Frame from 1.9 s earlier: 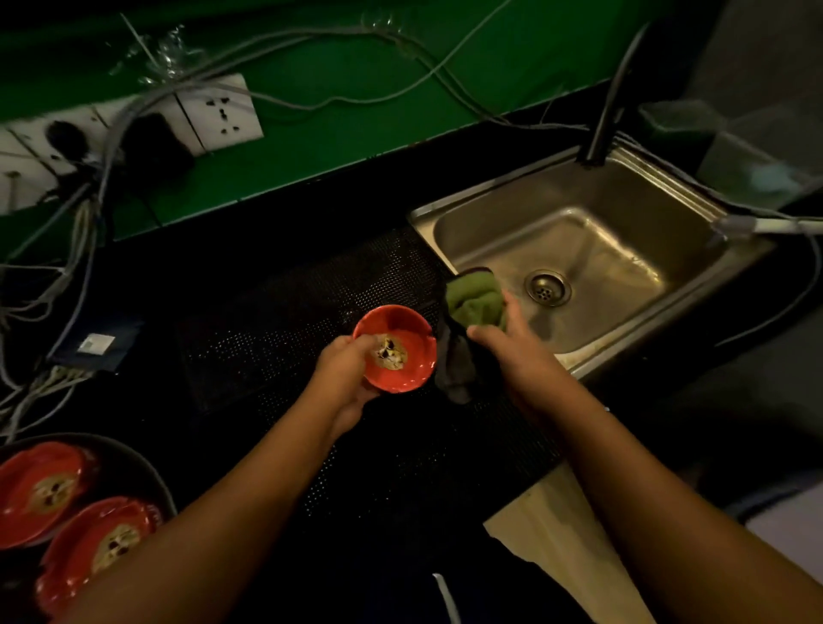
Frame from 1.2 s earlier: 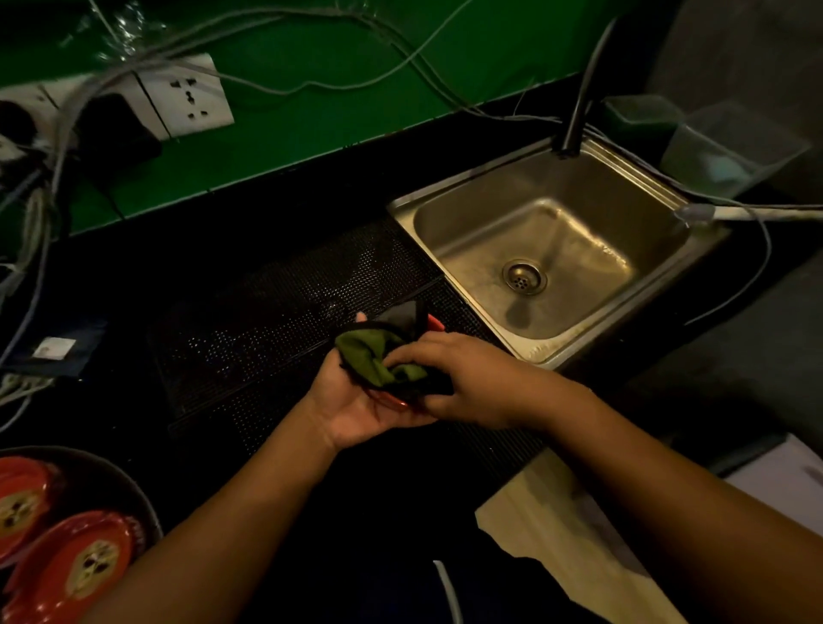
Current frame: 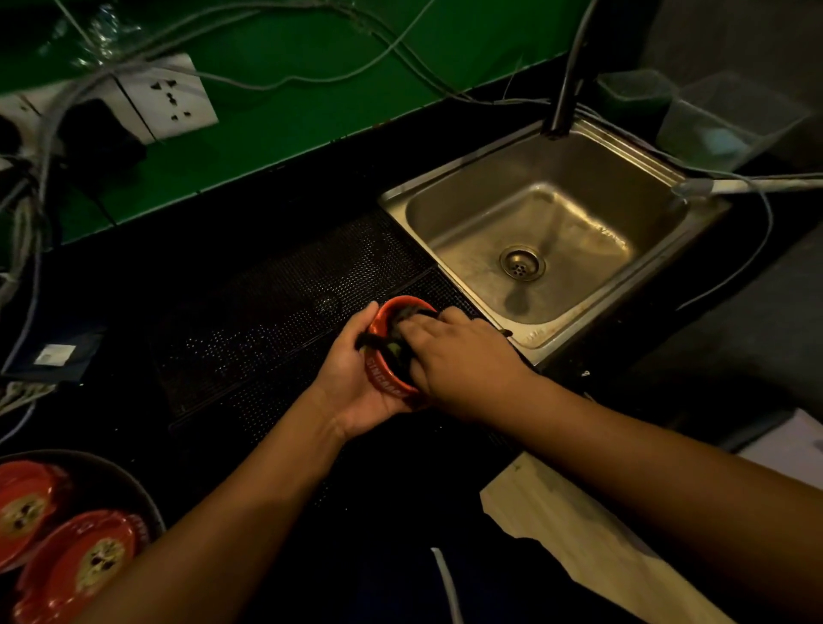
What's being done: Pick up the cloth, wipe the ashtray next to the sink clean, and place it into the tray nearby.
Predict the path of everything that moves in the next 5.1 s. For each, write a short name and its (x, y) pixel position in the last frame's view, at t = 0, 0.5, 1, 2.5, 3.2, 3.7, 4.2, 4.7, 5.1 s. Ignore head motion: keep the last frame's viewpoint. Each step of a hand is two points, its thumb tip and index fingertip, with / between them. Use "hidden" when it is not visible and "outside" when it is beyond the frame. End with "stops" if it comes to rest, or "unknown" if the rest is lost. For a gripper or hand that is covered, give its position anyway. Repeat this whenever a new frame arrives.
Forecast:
red ashtray: (400, 345) (398, 349) (402, 346) (422, 344) (419, 347) (419, 346) (421, 369) (419, 358) (428, 360)
green and grey cloth: (397, 345) (405, 327) (408, 338) (437, 346) (441, 372) (516, 313) (463, 308) (466, 314) (394, 315)
left hand: (376, 306)/(433, 324) (382, 306)/(436, 319) (386, 292)/(443, 311) (406, 296)/(461, 323) (426, 302)/(455, 329) (382, 300)/(436, 323) (385, 315)/(443, 338) (367, 297)/(442, 328) (407, 316)/(423, 320)
right hand: (402, 356)/(396, 318) (394, 313)/(413, 293) (405, 322)/(391, 290) (447, 354)/(440, 313) (427, 365)/(424, 337) (533, 281)/(532, 265) (427, 338)/(430, 321) (430, 328)/(431, 323) (430, 325)/(443, 294)

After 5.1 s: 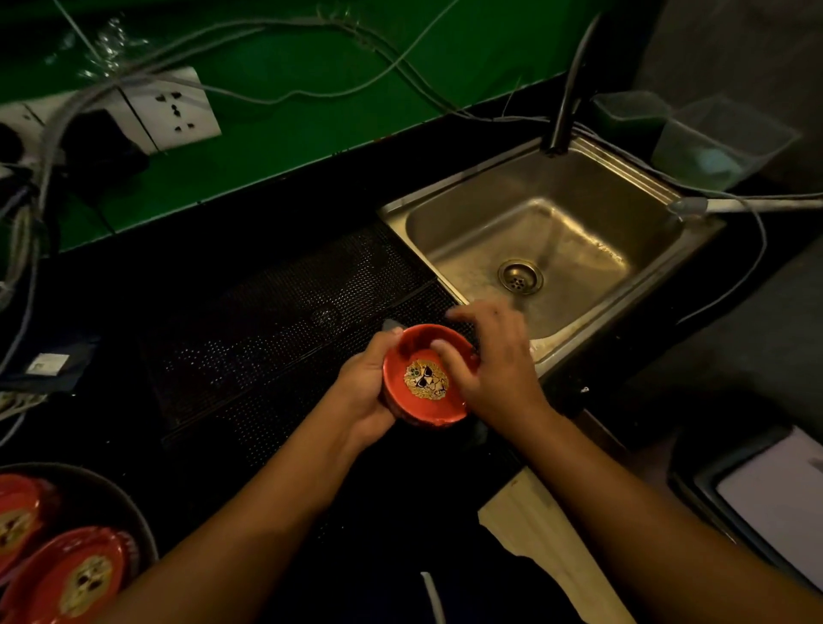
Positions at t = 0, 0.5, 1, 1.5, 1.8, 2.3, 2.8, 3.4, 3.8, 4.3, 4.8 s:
red ashtray: (430, 376) (422, 328) (429, 384) (428, 346) (444, 350) (424, 370) (434, 361) (423, 373) (436, 330) (424, 371) (452, 316)
green and grey cloth: (396, 329) (394, 348) (438, 330) (405, 355) (430, 344) (394, 378) (390, 381) (385, 385) (391, 361) (394, 360) (389, 383)
left hand: (409, 331)/(425, 335) (383, 313)/(399, 312) (432, 328)/(439, 281) (408, 273)/(404, 263) (420, 279)/(411, 260) (403, 287)/(435, 310) (420, 291)/(423, 326) (423, 292)/(417, 330) (383, 281)/(413, 304) (401, 276)/(410, 308) (387, 311)/(376, 290)
right hand: (432, 341)/(446, 309) (419, 316)/(421, 336) (438, 313)/(406, 327) (435, 291)/(405, 307) (439, 297)/(404, 307) (417, 307)/(394, 331) (434, 295)/(441, 335) (449, 312)/(439, 332) (460, 317)/(424, 317) (437, 313)/(433, 333) (493, 281)/(467, 296)

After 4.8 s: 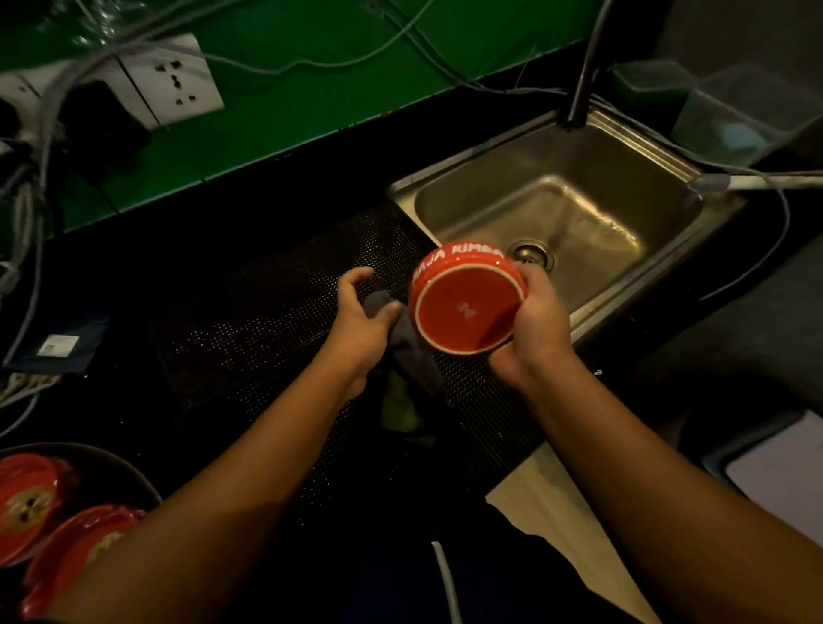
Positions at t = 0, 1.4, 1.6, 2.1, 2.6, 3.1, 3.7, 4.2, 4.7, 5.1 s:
red ashtray: (467, 299) (392, 341) (414, 360) (405, 310) (392, 319) (374, 328) (376, 334) (379, 327) (375, 315) (402, 320)
green and grey cloth: (401, 367) (446, 311) (407, 295) (441, 277) (413, 276) (387, 316) (377, 332) (421, 352) (397, 344) (463, 301)
left hand: (399, 293)/(387, 271) (373, 314)/(389, 298) (400, 321)/(409, 299) (374, 282)/(375, 272) (357, 272)/(385, 276) (353, 278)/(412, 284) (357, 283)/(416, 303) (376, 276)/(425, 293) (351, 264)/(411, 287) (361, 270)/(424, 283)
right hand: (509, 262)/(483, 278) (452, 313)/(438, 300) (427, 283)/(404, 282) (444, 294)/(442, 277) (426, 299)/(417, 294) (382, 344)/(380, 278) (394, 358)/(367, 315) (393, 313)/(380, 318) (412, 352)/(375, 334) (451, 288)/(432, 290)

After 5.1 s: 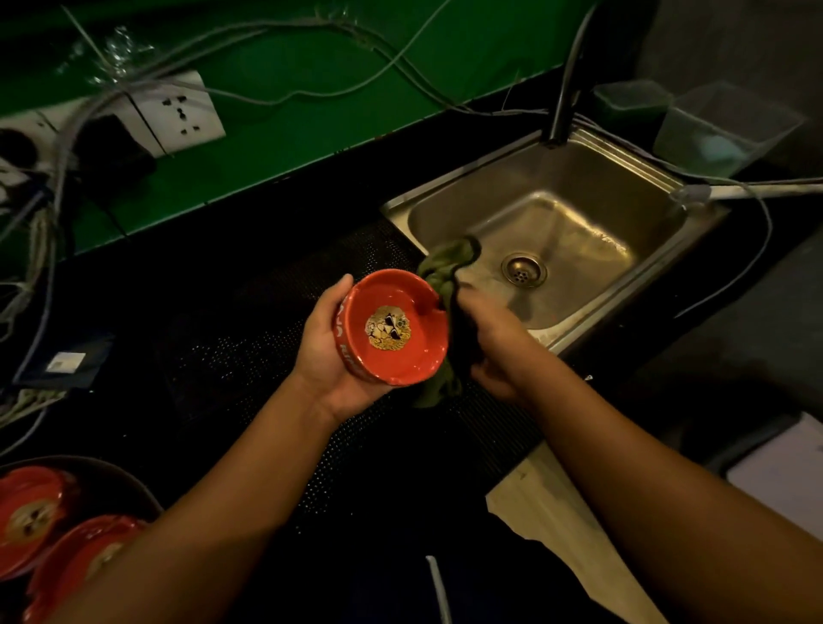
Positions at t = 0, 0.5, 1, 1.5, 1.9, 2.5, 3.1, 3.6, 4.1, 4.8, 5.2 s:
red ashtray: (391, 327) (398, 343) (396, 345) (411, 348) (444, 305) (471, 255) (451, 241) (444, 267) (407, 297) outside outside
green and grey cloth: (450, 309) (436, 356) (423, 383) (373, 402) (398, 297) (432, 262) (422, 237) (420, 318) (418, 385) outside outside
left hand: (351, 280)/(412, 291) (360, 292)/(428, 326) (381, 323)/(388, 315) (380, 297)/(377, 305) (417, 288)/(426, 274) (461, 250)/(436, 240) (417, 213)/(429, 207) (389, 254)/(429, 265) (437, 415)/(347, 368) outside outside
right hand: (439, 296)/(421, 299) (420, 315)/(405, 320) (442, 293)/(456, 258) (421, 308)/(421, 319) (464, 285)/(449, 295) (480, 252)/(463, 264) (430, 235)/(419, 249) (423, 253)/(415, 276) (398, 279)/(389, 294) outside outside

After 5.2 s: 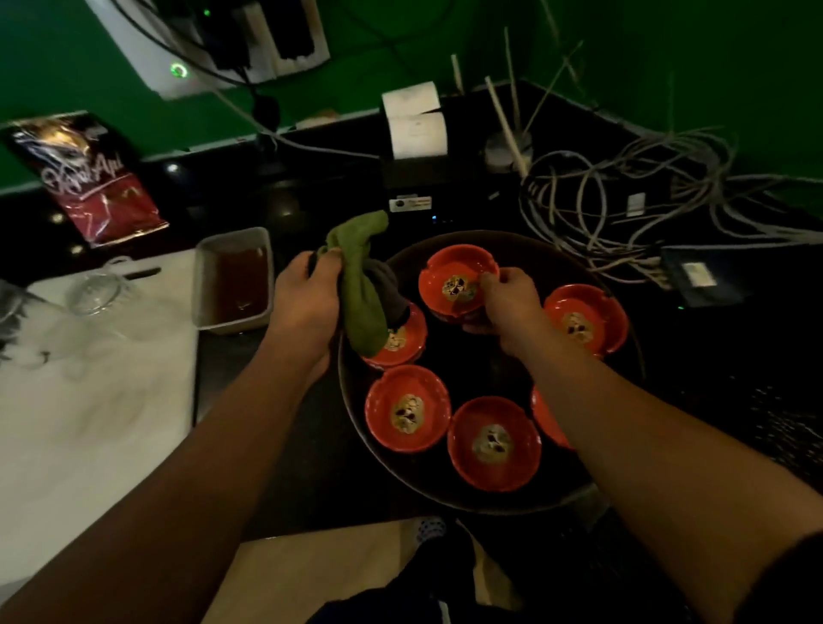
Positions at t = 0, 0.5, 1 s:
red ashtray: (459, 282) (433, 274) (474, 295)
green and grey cloth: (365, 283) (378, 304) (638, 418)
left hand: (334, 247)/(349, 254) (354, 273)/(359, 267) (637, 365)/(678, 389)
right hand: (485, 273)/(484, 272) (460, 277)/(465, 275) (732, 383)/(675, 363)

